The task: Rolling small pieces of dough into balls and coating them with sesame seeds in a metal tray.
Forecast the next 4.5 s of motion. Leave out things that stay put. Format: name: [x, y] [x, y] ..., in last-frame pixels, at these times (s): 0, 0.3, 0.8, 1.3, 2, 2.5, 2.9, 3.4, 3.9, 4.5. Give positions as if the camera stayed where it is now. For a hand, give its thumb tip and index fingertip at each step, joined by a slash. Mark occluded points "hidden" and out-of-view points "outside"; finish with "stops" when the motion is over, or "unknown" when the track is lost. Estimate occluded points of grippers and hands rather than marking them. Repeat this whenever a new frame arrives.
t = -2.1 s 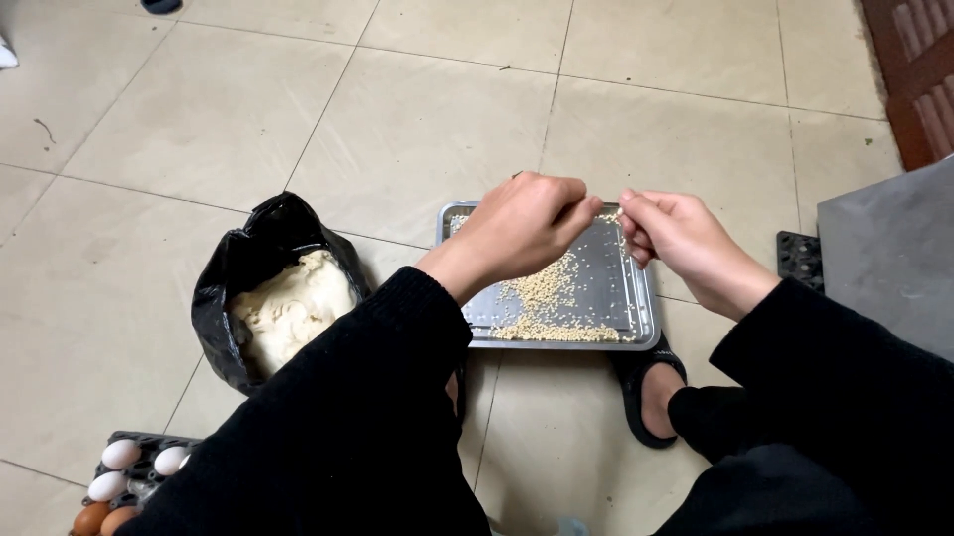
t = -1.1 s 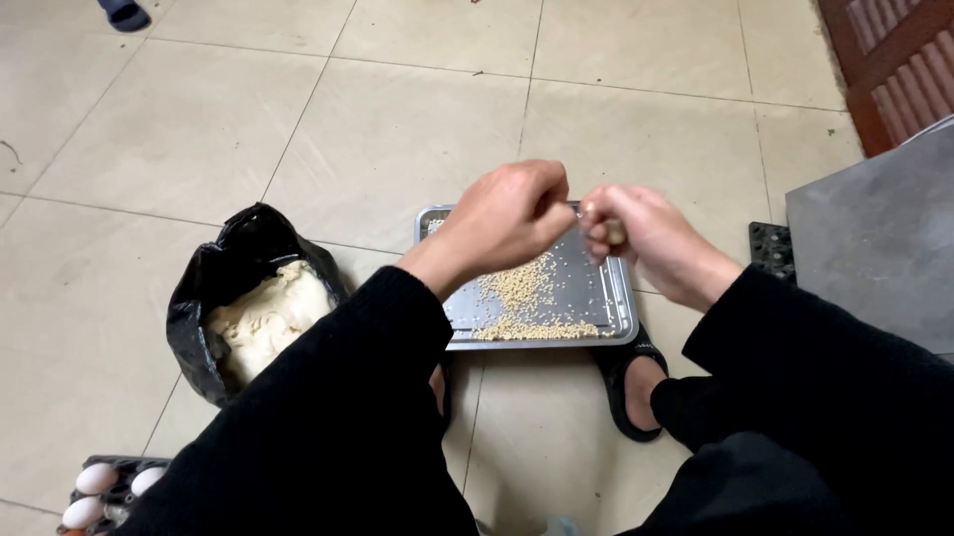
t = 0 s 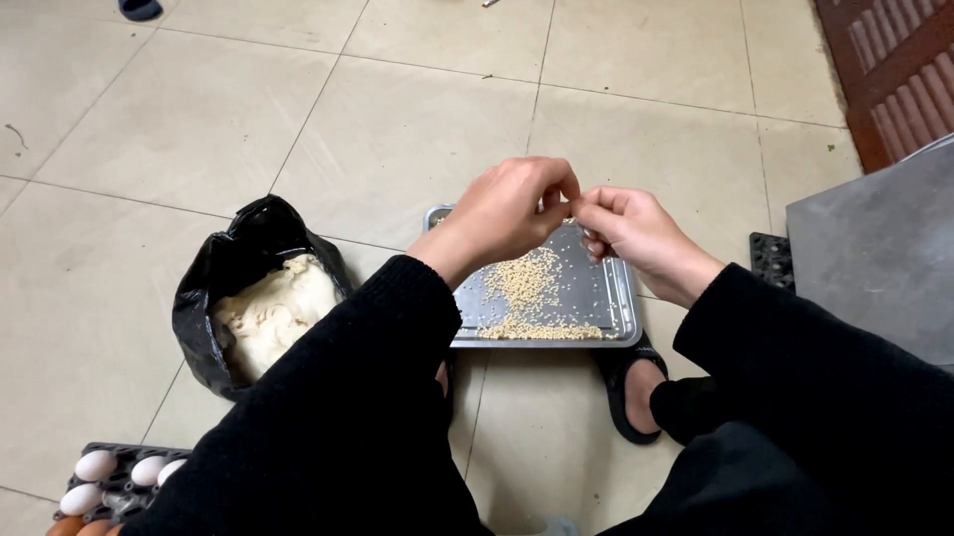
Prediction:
small piece of pale dough: [572, 217] [607, 228] hidden hidden [576, 211] hidden hidden hidden [580, 204] [579, 206]
left hand: [563, 208]/[567, 200] [565, 199]/[561, 205] [539, 206]/[533, 213] [556, 214]/[559, 193] [568, 203]/[558, 204] [560, 186]/[544, 206] [544, 202]/[552, 196] [580, 238]/[568, 220] [562, 216]/[562, 219] [571, 212]/[555, 217]
right hand: [576, 212]/[574, 218] [579, 197]/[577, 211] [635, 187]/[634, 197] [604, 203]/[606, 216] [581, 193]/[579, 209] [600, 183]/[594, 198] [606, 199]/[606, 188] [575, 220]/[563, 185] [569, 213]/[553, 196] [588, 196]/[574, 187]

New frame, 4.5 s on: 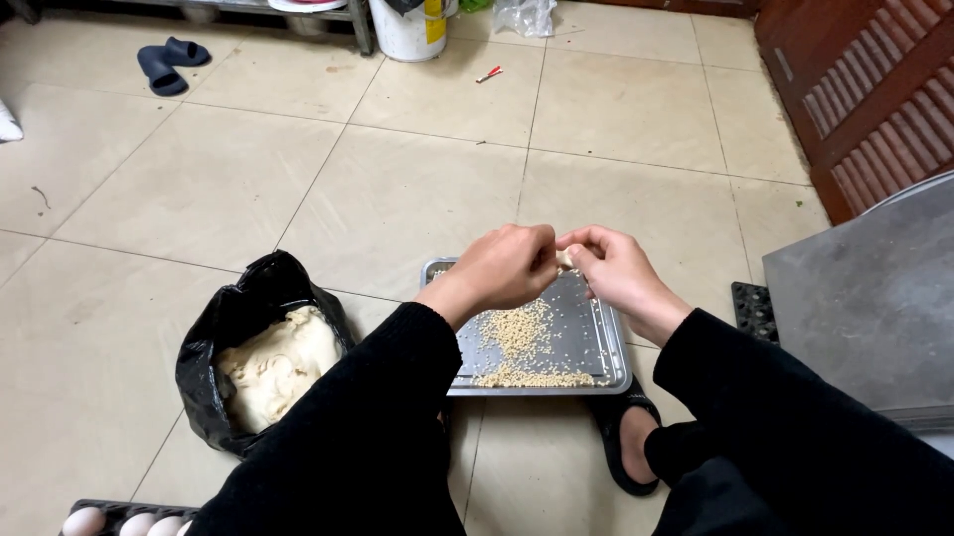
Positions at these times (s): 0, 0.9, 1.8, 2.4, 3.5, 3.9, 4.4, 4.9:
small piece of pale dough: [563, 259] [570, 277] [583, 284] [592, 273] [566, 252] [557, 244] [559, 252] [566, 245]
left hand: [555, 264]/[542, 269] [549, 256]/[546, 254] [548, 250]/[548, 252] [546, 240]/[536, 251] [540, 255]/[543, 253] [550, 251]/[555, 241] [556, 244]/[551, 248] [551, 241]/[540, 251]
right hand: [571, 249]/[559, 242] [555, 258]/[547, 267] [556, 254]/[551, 260] [573, 237]/[568, 258] [573, 230]/[570, 258] [552, 238]/[554, 258] [559, 244]/[561, 256] [567, 237]/[564, 252]

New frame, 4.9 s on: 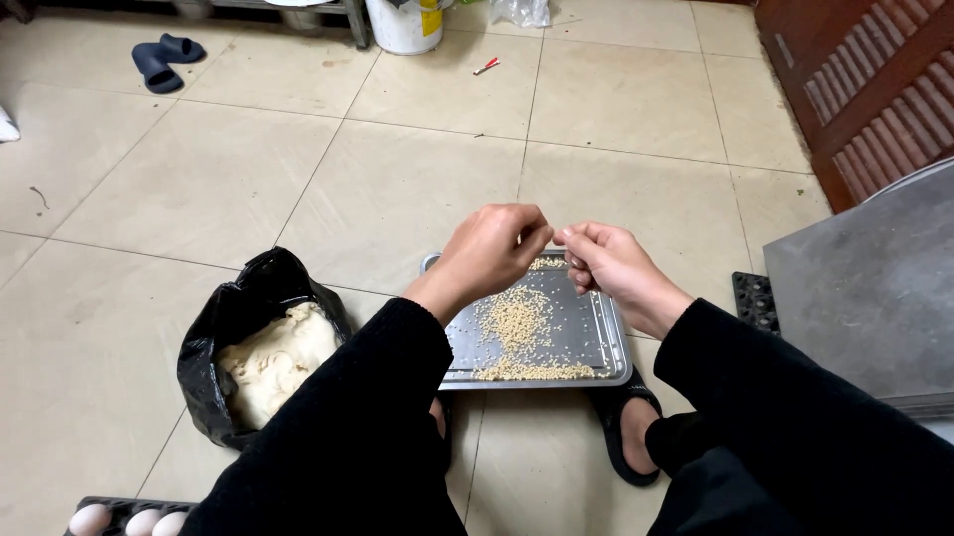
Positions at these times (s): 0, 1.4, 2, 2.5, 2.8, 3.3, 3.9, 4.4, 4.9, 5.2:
left hand: [546, 234]/[536, 245] [544, 238]/[537, 245] [542, 234]/[534, 244] [544, 237]/[525, 253] [539, 235]/[531, 246] [538, 239]/[543, 225] [542, 216]/[538, 224] [546, 228]/[531, 245] [543, 234]/[526, 252] [546, 252]/[544, 248]

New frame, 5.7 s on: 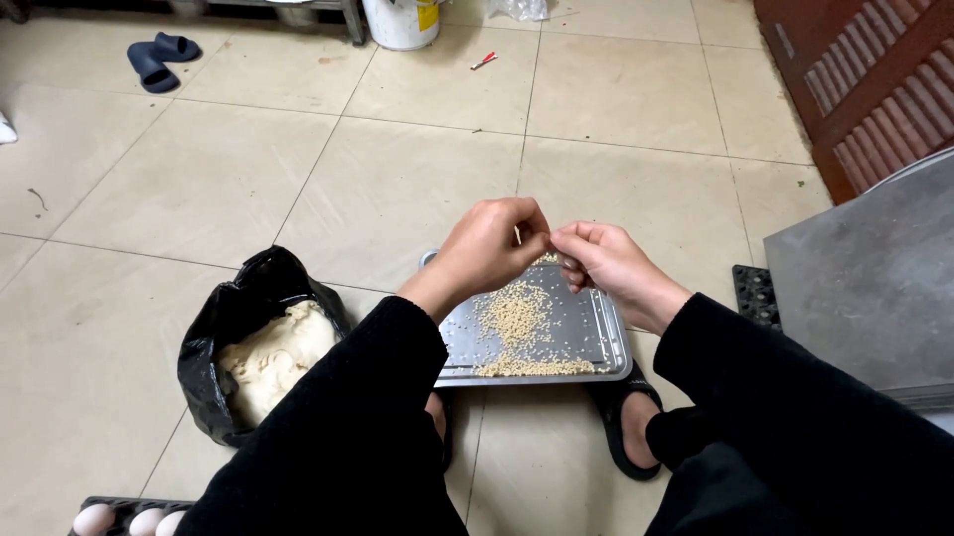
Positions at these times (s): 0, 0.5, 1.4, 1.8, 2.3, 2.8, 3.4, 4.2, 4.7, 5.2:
left hand: [544, 240]/[539, 240] [542, 242]/[534, 245] [540, 242]/[536, 247] [548, 246]/[549, 237] [544, 227]/[535, 241] [547, 236]/[526, 256] [546, 244]/[546, 238] [545, 233]/[537, 245] [520, 245]/[521, 251] [497, 231]/[499, 240]
right hand: [551, 237]/[548, 246] [571, 216]/[581, 246] [570, 223]/[564, 245] [554, 243]/[555, 252] [565, 228]/[564, 245] [570, 219]/[565, 246] [555, 237]/[555, 250] [559, 231]/[559, 242] [578, 229]/[575, 244] [594, 196]/[589, 213]

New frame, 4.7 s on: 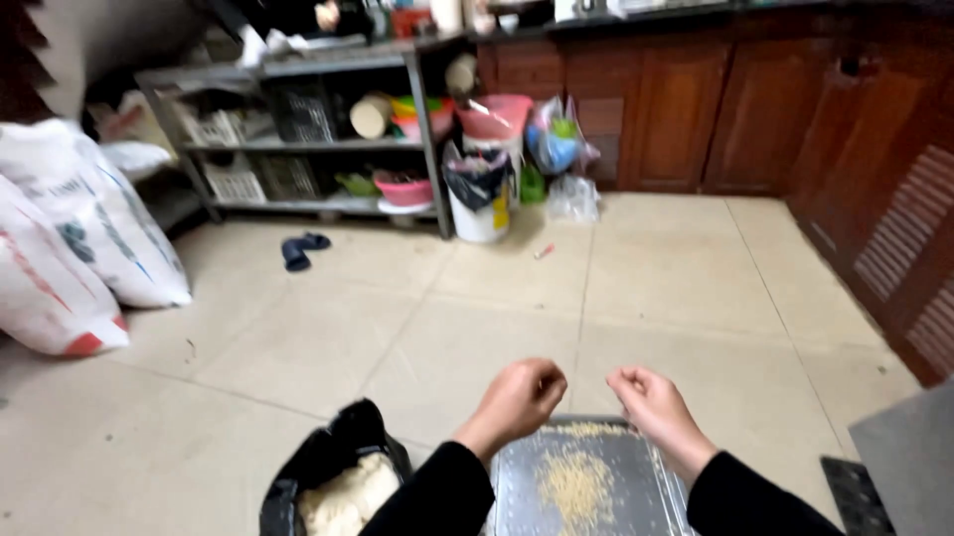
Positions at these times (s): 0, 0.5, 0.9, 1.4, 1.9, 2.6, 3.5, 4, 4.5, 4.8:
left hand: [559, 385]/[560, 391] [540, 373]/[542, 381] [574, 372]/[552, 388] [581, 388]/[565, 396] [566, 396]/[552, 402] [589, 396]/[585, 385] [576, 383]/[563, 393] [574, 385]/[562, 394] [577, 396]/[576, 384] [577, 389]/[576, 384]
right hand: [610, 375]/[609, 388] [621, 347]/[619, 362] [618, 361]/[624, 389] [596, 363]/[599, 387] [613, 372]/[614, 387] [591, 387]/[593, 400] [593, 392]/[597, 402] [590, 390]/[598, 406] [587, 384]/[590, 392] [588, 380]/[589, 388]

